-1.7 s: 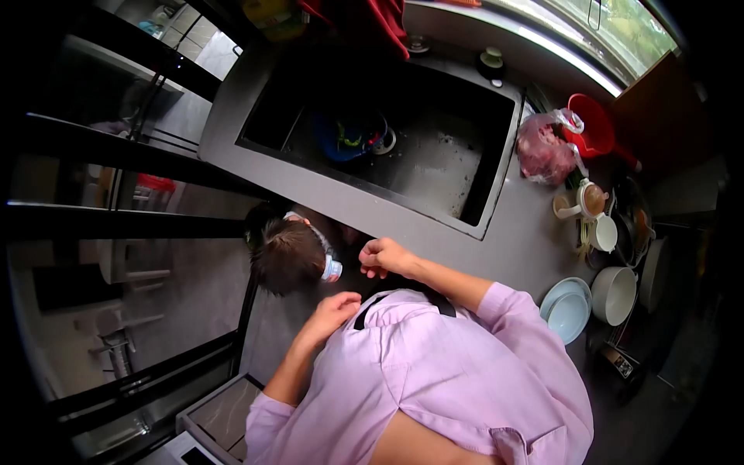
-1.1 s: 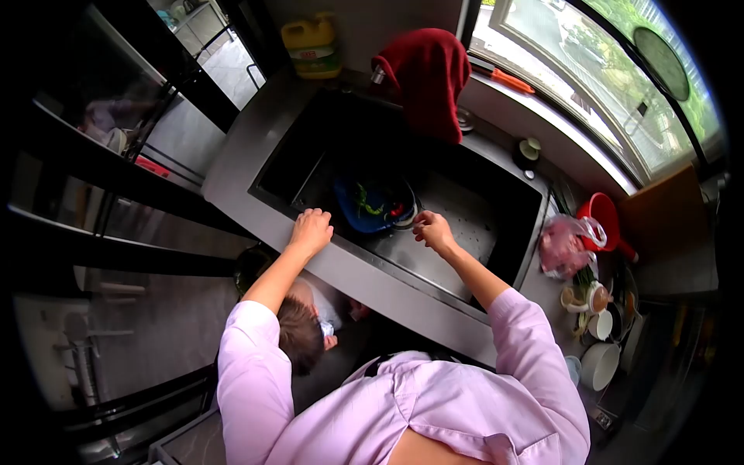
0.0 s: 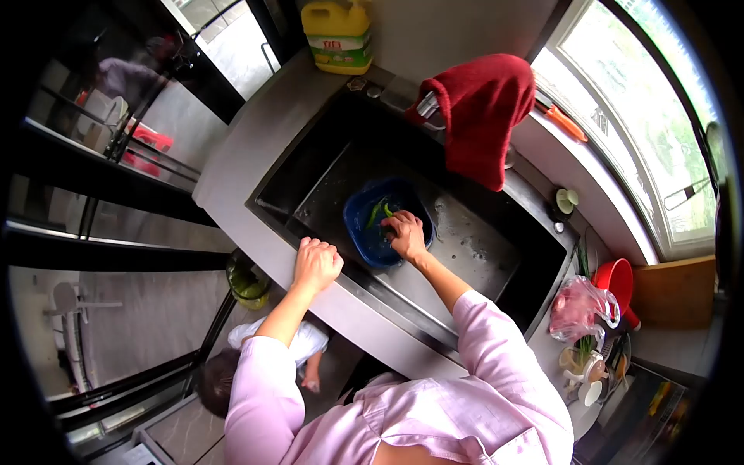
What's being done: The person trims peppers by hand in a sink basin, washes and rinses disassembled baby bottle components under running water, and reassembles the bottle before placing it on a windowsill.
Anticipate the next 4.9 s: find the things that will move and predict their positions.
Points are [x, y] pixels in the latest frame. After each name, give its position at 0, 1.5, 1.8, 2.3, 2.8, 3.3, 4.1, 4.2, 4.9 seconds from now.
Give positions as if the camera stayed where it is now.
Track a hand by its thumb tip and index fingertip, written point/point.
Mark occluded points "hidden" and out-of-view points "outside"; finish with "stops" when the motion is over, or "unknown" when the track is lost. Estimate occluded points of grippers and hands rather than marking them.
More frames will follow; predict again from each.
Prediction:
bunch of green and red peppers: [379, 214] [394, 227] [401, 231] [398, 231] [401, 228] [399, 231] [396, 234] [388, 241] [377, 225]
left hand: [336, 254]/[330, 258] [397, 212]/[398, 224] [414, 217]/[408, 224] [409, 226]/[401, 227] [407, 216]/[402, 222] [405, 232]/[396, 232] [385, 222]/[394, 246] [383, 220]/[391, 244] [382, 228]/[373, 230]
right hand: [391, 237]/[385, 222] [388, 239]/[381, 243] [393, 240]/[389, 246] [395, 242]/[400, 250] [401, 236]/[403, 248] [408, 239]/[402, 248] [408, 236]/[401, 244] [410, 238]/[402, 243] [398, 241]/[399, 238]

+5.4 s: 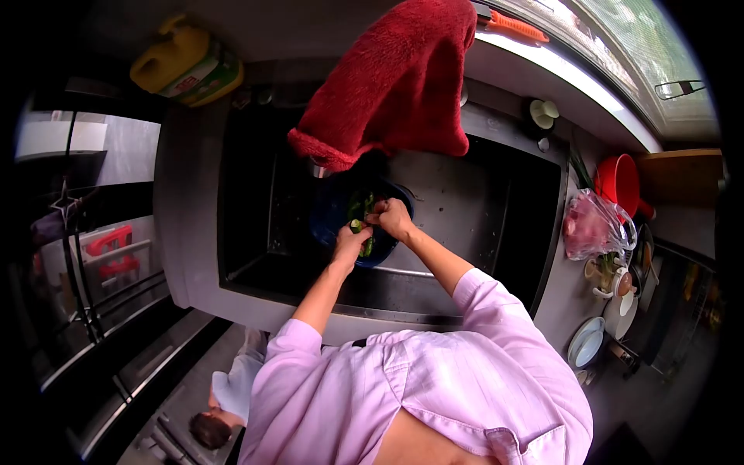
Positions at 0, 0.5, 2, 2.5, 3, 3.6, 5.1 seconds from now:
bunch of green and red peppers: [362, 234] [349, 207] [350, 232] [354, 235] [339, 245] [328, 244] [345, 245]
left hand: [370, 229]/[369, 231] [354, 215]/[346, 208] [363, 242]/[353, 225] [370, 249]/[364, 236] [353, 242]/[349, 239] [344, 243]/[337, 238] [351, 245]/[344, 242]
right hand: [370, 220]/[372, 217] [389, 219]/[388, 220] [370, 219]/[378, 223] [366, 240]/[376, 243] [355, 198]/[361, 195] [376, 210]/[378, 212] [368, 241]/[376, 247]

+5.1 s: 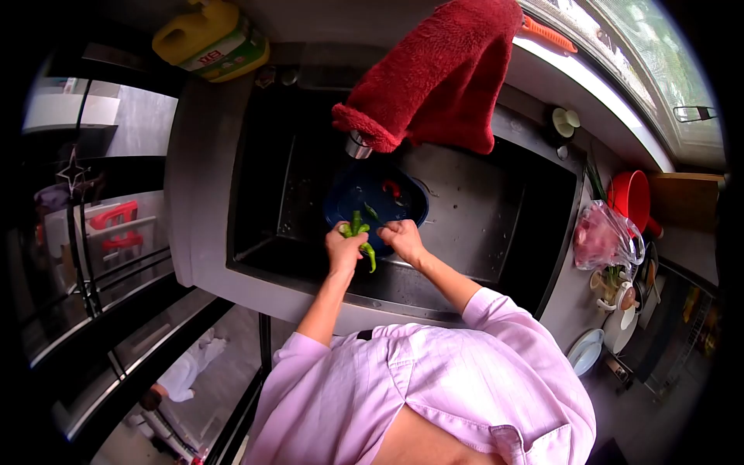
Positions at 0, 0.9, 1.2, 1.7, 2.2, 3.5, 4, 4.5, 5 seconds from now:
bunch of green and red peppers: [358, 234] [328, 236] [323, 240] [326, 241] [345, 217] [312, 233] [316, 231] [347, 209] [340, 224]
left hand: [365, 234]/[358, 230] [338, 236]/[332, 224] [331, 240]/[326, 227] [335, 239]/[329, 229] [358, 221]/[348, 208] [317, 234]/[315, 214] [324, 229]/[319, 216] [364, 215]/[355, 197] [357, 227]/[348, 210]
right hand: [382, 232]/[389, 238] [351, 222]/[351, 217] [343, 201]/[347, 205] [360, 164]/[365, 173] [360, 237]/[370, 239] [379, 192]/[385, 197] [356, 179]/[366, 181] [363, 220]/[364, 226] [363, 238]/[360, 255]

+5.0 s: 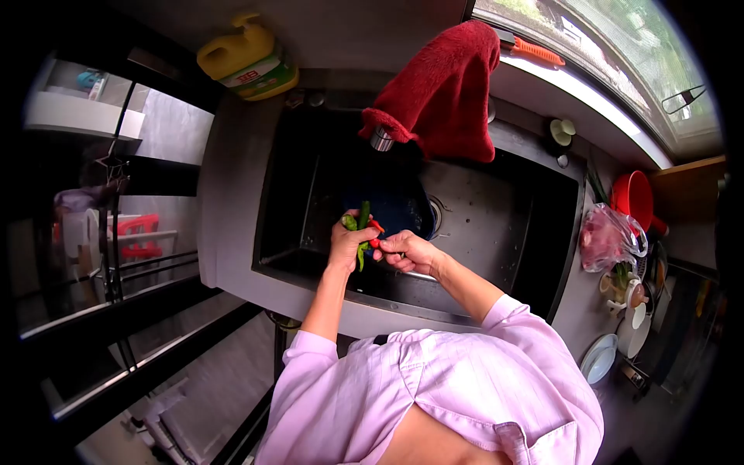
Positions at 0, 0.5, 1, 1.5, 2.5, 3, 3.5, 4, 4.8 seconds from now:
bunch of green and red peppers: [362, 228] [385, 240] [361, 226] [370, 241] [532, 160] [526, 121] [525, 131] stops
left hand: [377, 231]/[369, 217] [381, 238]/[378, 225] [372, 223]/[364, 216] [374, 232]/[373, 224] [534, 163]/[534, 150] [528, 121]/[503, 105] [528, 136]/[499, 108] [447, 309]/[450, 303] [299, 403]/[301, 401]
right hand: [382, 240]/[379, 257] [384, 243]/[388, 252] [432, 234]/[431, 242] [476, 241]/[473, 250] [497, 292]/[494, 295] [498, 298]/[496, 297] [494, 297]/[491, 297] [491, 289]/[488, 295] [257, 340]/[258, 334]

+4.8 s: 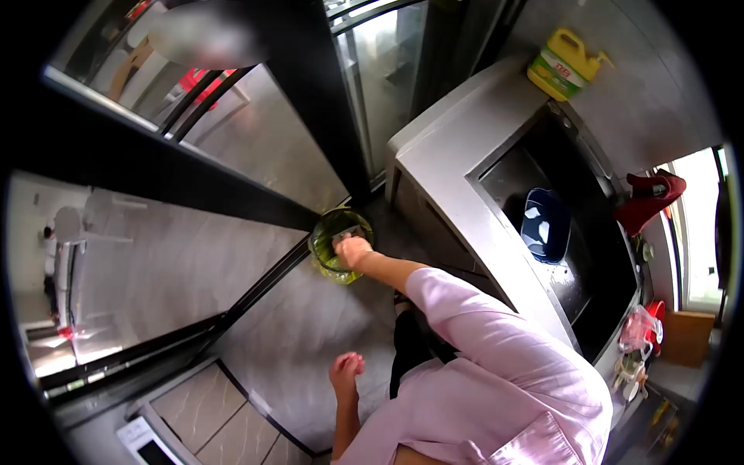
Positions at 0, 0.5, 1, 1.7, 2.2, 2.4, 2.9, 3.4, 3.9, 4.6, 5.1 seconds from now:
blue plastic basin: [545, 226] [545, 226] [545, 226] [545, 226] [545, 226] [545, 226] [545, 226] [545, 226] [545, 226] [553, 234] [601, 257]
baby bottle with white handles and flip lid: [629, 370] [629, 370] [629, 370] [629, 370] [629, 366] [626, 369] [629, 364] [629, 345] [634, 335] [551, 280] [532, 222]
left hand: [356, 356]/[356, 354] [365, 326]/[366, 323] [504, 292]/[503, 291] [586, 334]/[584, 332] [600, 356]/[597, 356] [599, 355]/[596, 354] [617, 367]/[622, 350] [604, 360]/[613, 332] [611, 354]/[615, 328] [539, 314]/[532, 272] [523, 258]/[512, 218]
right hand: [342, 253]/[342, 247] [334, 265]/[332, 261] [562, 290]/[571, 276] [612, 383]/[613, 384] [617, 363]/[622, 366] [614, 366]/[619, 369] [610, 371]/[620, 357] [629, 366]/[629, 345] [644, 353]/[637, 330] [553, 254]/[551, 258] [573, 280]/[574, 283]

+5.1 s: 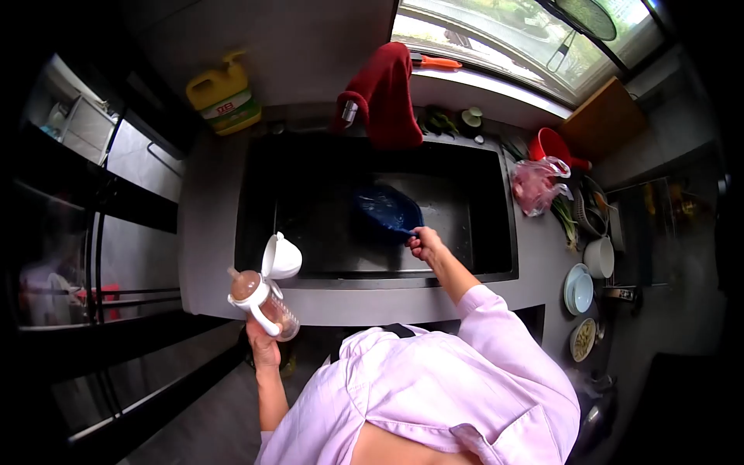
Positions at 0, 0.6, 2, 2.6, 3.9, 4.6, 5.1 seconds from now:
blue plastic basin: [388, 213] [430, 228] [347, 238] stops
baby bottle with white handles and flip lid: [260, 302] [263, 292] [272, 293] [273, 285] [319, 258] [336, 253] [340, 241]
left hand: [279, 330]/[261, 299] [282, 321]/[261, 284] [292, 323]/[272, 288] [289, 317]/[272, 283] [326, 294]/[307, 257] [343, 291]/[332, 261] [356, 276]/[325, 249]
right hand: [411, 231]/[413, 234] [456, 235]/[456, 241] [423, 127]/[429, 118] [387, 129]/[392, 136] [382, 202]/[381, 179] [410, 206]/[381, 206] [404, 218]/[377, 226]

